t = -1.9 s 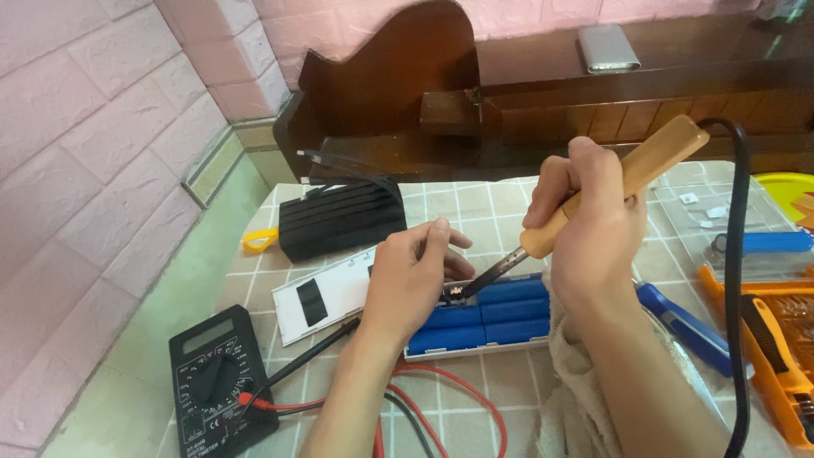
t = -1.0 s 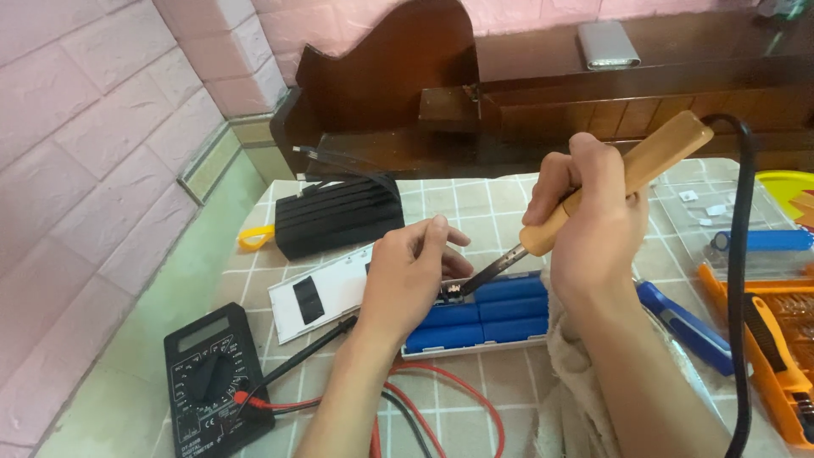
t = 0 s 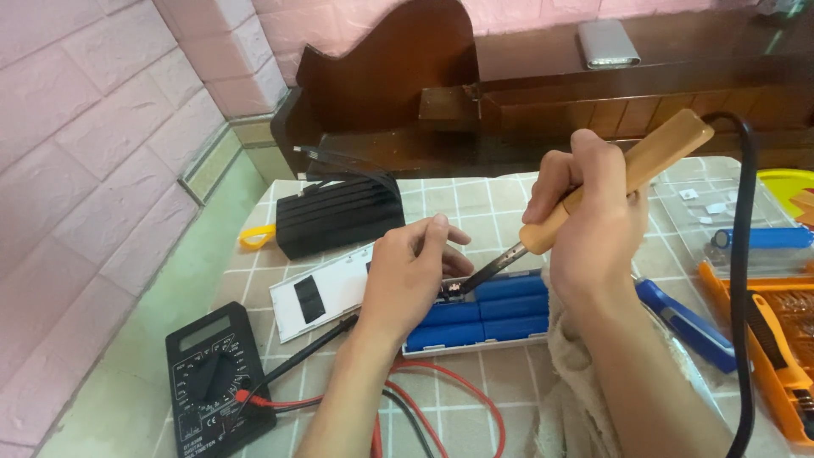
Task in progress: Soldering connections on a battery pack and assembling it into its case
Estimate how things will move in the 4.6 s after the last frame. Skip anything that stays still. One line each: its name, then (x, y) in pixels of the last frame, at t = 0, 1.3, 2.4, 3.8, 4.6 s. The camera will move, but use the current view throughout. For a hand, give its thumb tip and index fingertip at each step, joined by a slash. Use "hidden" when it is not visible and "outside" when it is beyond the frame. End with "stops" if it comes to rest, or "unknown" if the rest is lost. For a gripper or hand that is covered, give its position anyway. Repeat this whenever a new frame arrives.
soldering iron with wooden handle: (572, 204) (569, 204) (568, 204) (579, 223) (579, 229)
left hand: (443, 216)/(472, 241) (442, 218)/(472, 241) (442, 217)/(471, 240) (418, 205)/(453, 234) (418, 203)/(452, 236)
right hand: (575, 134)/(539, 218) (573, 135)/(535, 220) (570, 135)/(531, 217) (617, 153)/(573, 219) (626, 153)/(578, 222)

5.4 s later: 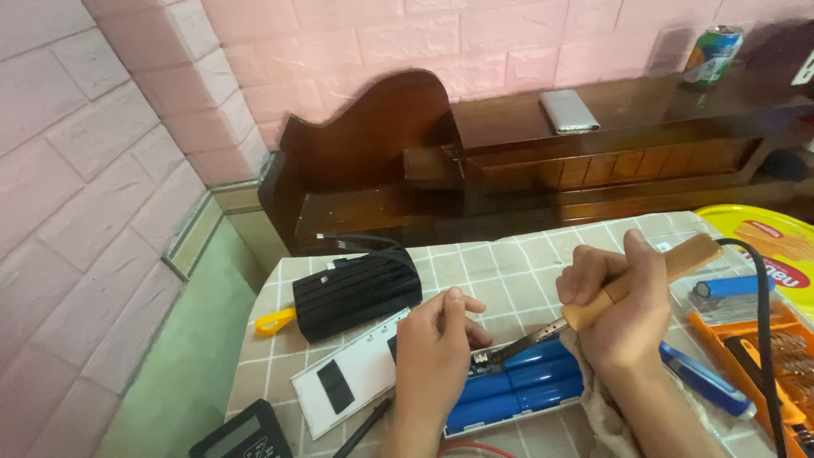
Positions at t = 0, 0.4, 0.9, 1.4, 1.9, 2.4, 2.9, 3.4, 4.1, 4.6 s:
soldering iron with wooden handle: (598, 304) (601, 311) (608, 302) (606, 303) (606, 306) (609, 313) (612, 310) (612, 310) (612, 303) (616, 312)
right hand: (630, 235)/(592, 304) (625, 244)/(590, 314) (627, 241)/(598, 304) (628, 241)/(596, 304) (624, 245)/(594, 308) (622, 256)/(590, 317) (623, 255)/(593, 310) (622, 254)/(592, 312) (626, 247)/(597, 303) (631, 257)/(593, 317)

